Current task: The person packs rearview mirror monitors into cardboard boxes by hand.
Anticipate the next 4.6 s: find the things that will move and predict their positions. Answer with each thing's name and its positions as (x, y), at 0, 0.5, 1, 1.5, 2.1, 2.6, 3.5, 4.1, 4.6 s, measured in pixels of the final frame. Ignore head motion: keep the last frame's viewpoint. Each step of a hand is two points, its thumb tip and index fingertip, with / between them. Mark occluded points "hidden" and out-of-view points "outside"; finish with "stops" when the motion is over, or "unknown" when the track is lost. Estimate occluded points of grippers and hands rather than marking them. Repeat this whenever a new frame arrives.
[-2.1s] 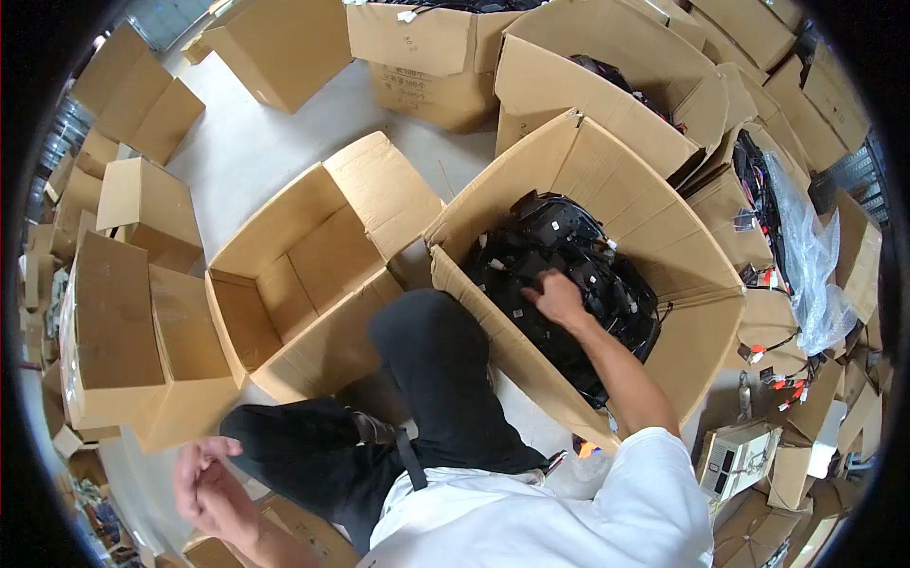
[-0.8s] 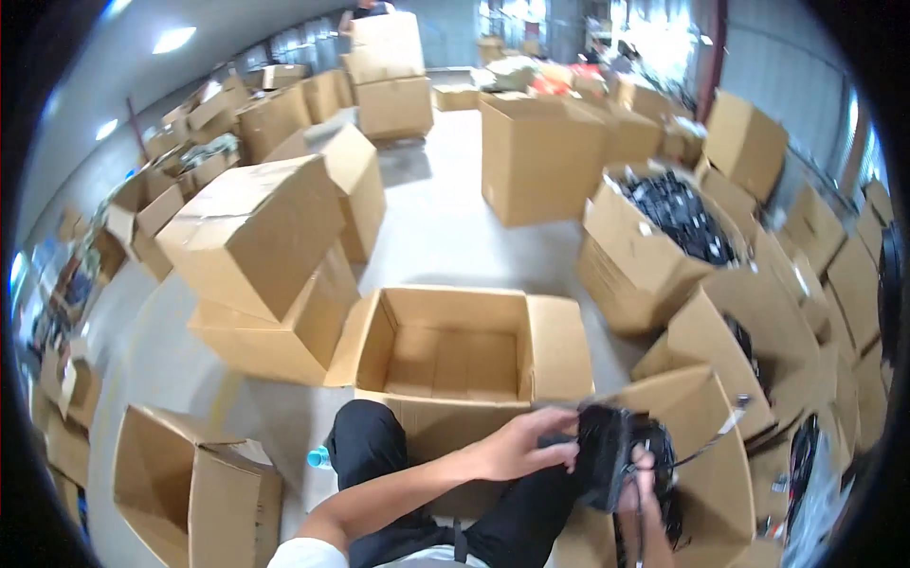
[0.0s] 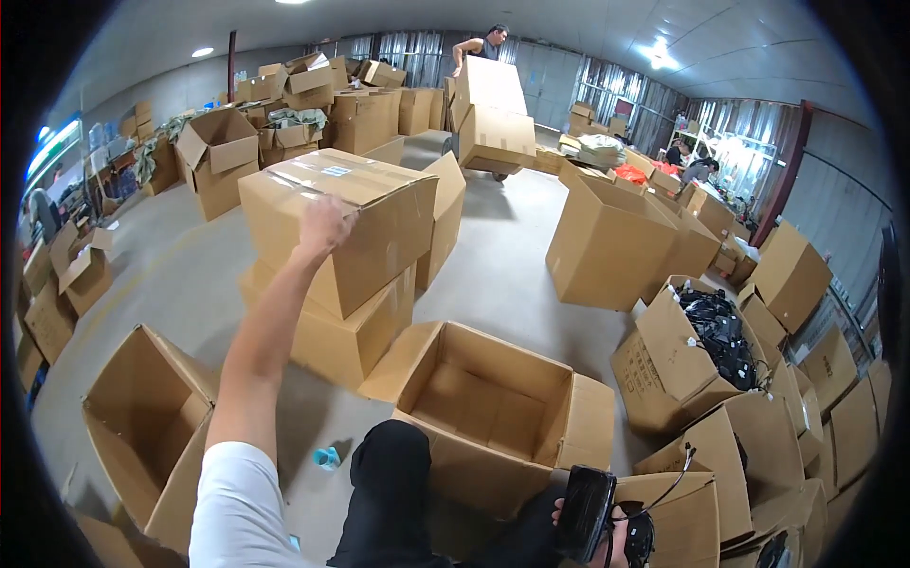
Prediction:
black monitor with cables: (584, 513) (559, 477) (454, 316) (361, 232) (397, 360) (475, 417) (506, 418) (509, 196) (496, 423)
black monitor with cables: hidden hidden hidden hidden hidden hidden hidden (631, 474) (494, 466)
left hand: (360, 220)/(346, 201) (456, 363)/(455, 355) (461, 320)/(461, 307) (372, 230)/(362, 222) (409, 346)/(415, 350) (483, 409)/(478, 409) (528, 411)/(525, 411) (519, 194)/(506, 206) (497, 365)/(491, 374)
right hand: (617, 501)/(577, 491) (596, 468)/(546, 459) (615, 490)/(602, 492) (620, 504)/(609, 509) (614, 524)/(615, 524) (572, 541)/(582, 539) (629, 555)/(637, 556) (662, 464)/(669, 453) (527, 460)/(534, 433)

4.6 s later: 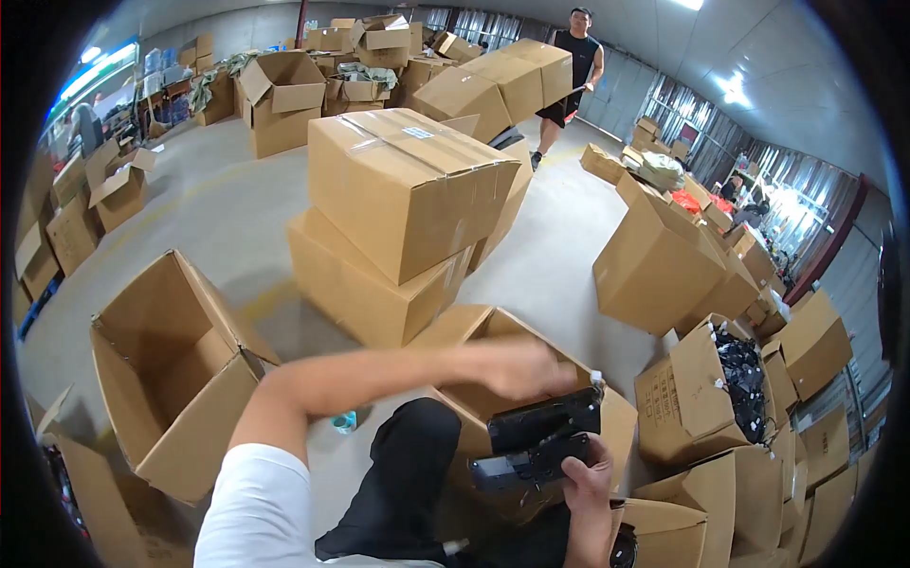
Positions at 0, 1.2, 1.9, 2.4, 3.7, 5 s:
black monitor with cables: (543, 420) (533, 399) (502, 401) (519, 372) (528, 350) (480, 370)
black monitor with cables: (532, 463) (517, 444) (612, 421) (511, 393) (542, 352) (483, 373)
left hand: (560, 363)/(548, 371) (502, 398)/(512, 398) (473, 409)/(473, 393) (515, 422)/(514, 371) (522, 392)/(515, 416) (497, 410)/(506, 396)
right hand: (566, 463)/(577, 436) (556, 434)/(563, 418) (619, 449)/(611, 439) (580, 443)/(578, 437) (563, 360)/(551, 359) (617, 552)/(613, 561)

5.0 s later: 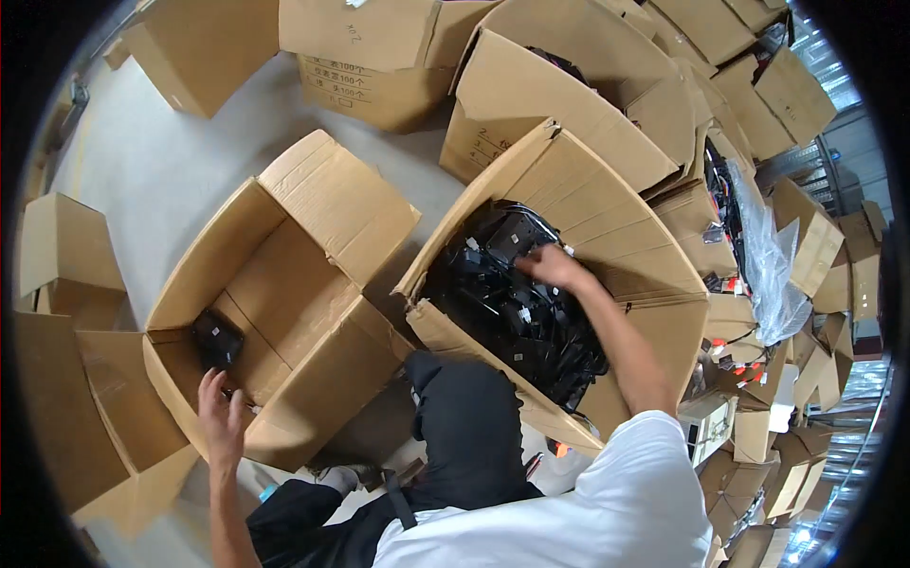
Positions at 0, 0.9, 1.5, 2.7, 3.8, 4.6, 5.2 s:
black monitor with cables: (515, 241) (488, 270) (256, 337) (129, 284) (236, 308) stops
black monitor with cables: hidden hidden (553, 289) (145, 285) (242, 302) stops
black monitor with cables: hidden hidden hidden hidden hidden (530, 315) (407, 244)
left hand: (239, 392)/(223, 370) (478, 268)/(474, 205) (229, 340)/(261, 316) (175, 363)/(202, 333) (218, 421)/(213, 401) (330, 382)/(335, 358) (409, 294)/(400, 246)
right hand: (517, 260)/(526, 261) (665, 59)/(622, 87) (557, 283)/(555, 274) (141, 252)/(154, 252) (337, 230)/(333, 245) (525, 322)/(532, 298) (545, 256)/(530, 269)

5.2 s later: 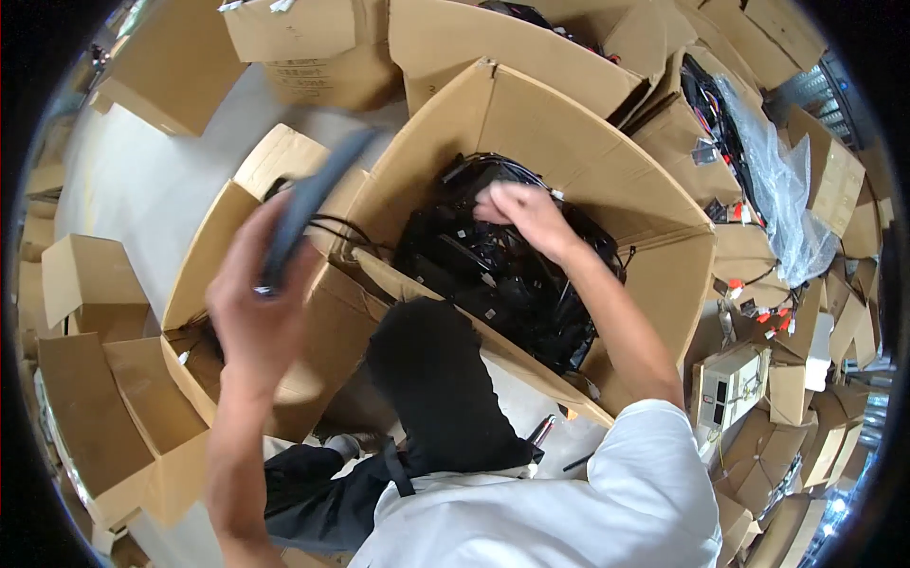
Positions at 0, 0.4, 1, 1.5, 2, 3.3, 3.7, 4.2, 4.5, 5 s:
black monitor with cables: (313, 206) (168, 337) (154, 356) (157, 411) (101, 363) (252, 269) stops
black monitor with cables: hidden (525, 301) (301, 292) (191, 424) (118, 368) (257, 263) stops
black monitor with cables: hidden hidden hidden hidden hidden hidden (573, 231) (470, 158) (290, 189) (149, 341)
left hand: (292, 249)/(275, 208) (153, 366)/(155, 351) (147, 402)/(139, 372) (192, 474)/(157, 429) (111, 420)/(114, 384) (220, 381)/(211, 357) (208, 413)/(202, 392) (332, 260)/(335, 235) (282, 209)/(304, 196) (149, 380)/(155, 361)
right hand: (496, 196)/(487, 214) (525, 305)/(528, 289) (326, 320)/(285, 262) (183, 435)/(157, 374) (90, 382)/(98, 347) (238, 296)/(250, 280) (556, 237)/(573, 222) (479, 185)/(496, 149) (396, 210)/(391, 158) (503, 190)/(513, 189)

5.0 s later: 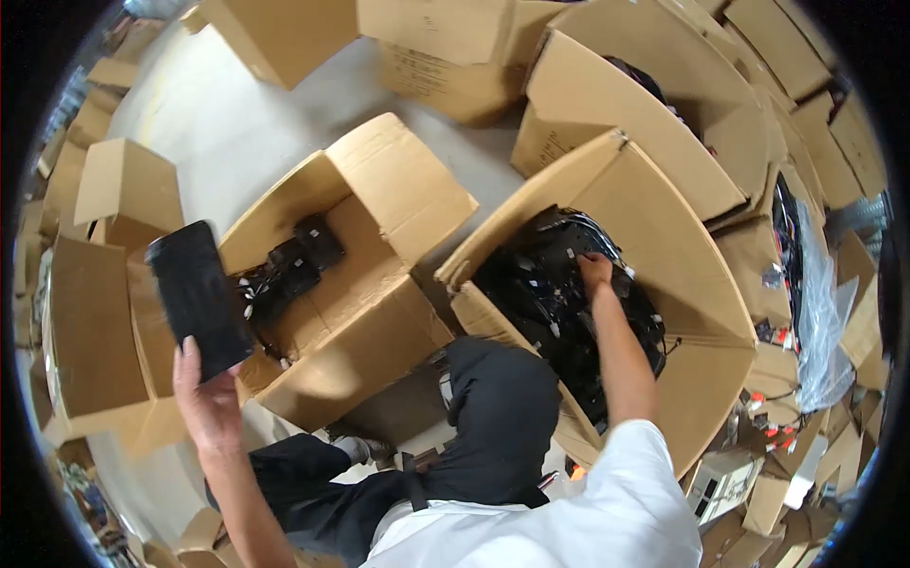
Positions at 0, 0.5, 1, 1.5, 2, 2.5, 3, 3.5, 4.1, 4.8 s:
black monitor with cables: (200, 300) (325, 283) (180, 329) (236, 205) (345, 222) (347, 230) stops
black monitor with cables: (569, 256) (361, 289) (185, 369) (236, 216) (345, 217) (352, 225) stops
black monitor with cables: hidden hidden hidden hidden hidden hidden hidden (604, 241) (274, 241) (354, 326)
left hand: (186, 340)/(196, 319) (315, 353)/(300, 299) (166, 416)/(171, 346) (260, 292)/(271, 282) (290, 255)/(293, 248) (351, 338)/(340, 321) (340, 367)/(336, 345) (380, 345)/(370, 320) (291, 280)/(280, 259) (337, 348)/(357, 324)
right hand: (580, 254)/(587, 255) (411, 281)/(413, 259) (151, 326)/(186, 262) (257, 189)/(264, 189) (367, 215)/(376, 220) (316, 215)/(332, 218) (558, 260)/(563, 256) (622, 248)/(621, 253) (533, 225)/(535, 230) (578, 287)/(605, 252)

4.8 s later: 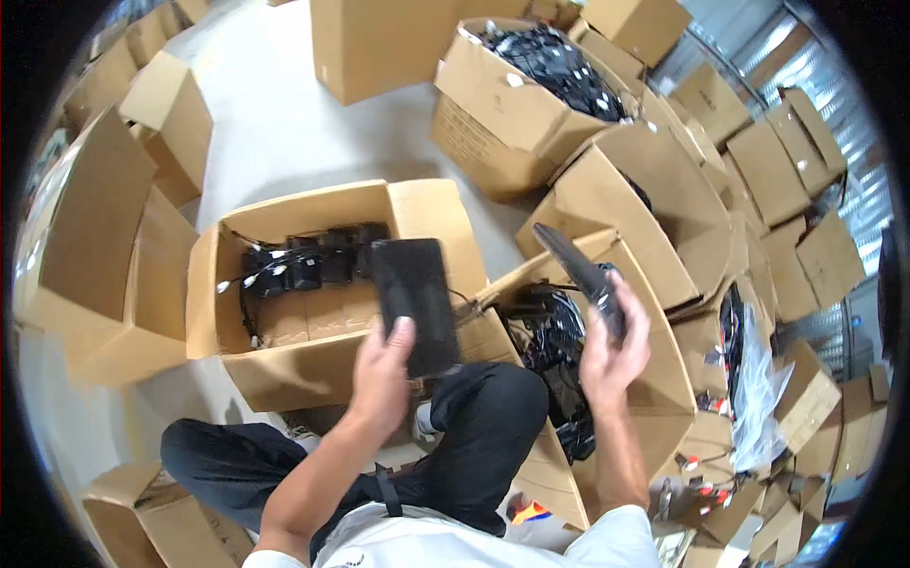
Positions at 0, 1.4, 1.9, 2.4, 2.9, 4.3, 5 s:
black monitor with cables: (367, 248) (361, 239) (343, 238) (322, 223) hidden hidden hidden
black monitor with cables: (415, 307) (302, 141) (325, 203) (326, 213) (280, 190) (395, 290) (395, 290)
black monitor with cables: (580, 278) (327, 136) (346, 195) (344, 206) (294, 198) (402, 291) (402, 291)
black monitor with cables: hidden hidden hidden hidden hidden (572, 358) (583, 341)
left hand: (399, 318)/(412, 308) (384, 297)/(389, 284) (402, 275)/(399, 262) (382, 275)/(383, 268) (316, 215)/(309, 168) (329, 276)/(327, 277) (605, 318)/(595, 317)
right hand: (594, 311)/(617, 290) (368, 135)/(363, 137) (378, 204)/(386, 202) (352, 218)/(372, 213) (315, 201)/(324, 166) (547, 391)/(565, 368) (560, 351)/(605, 292)

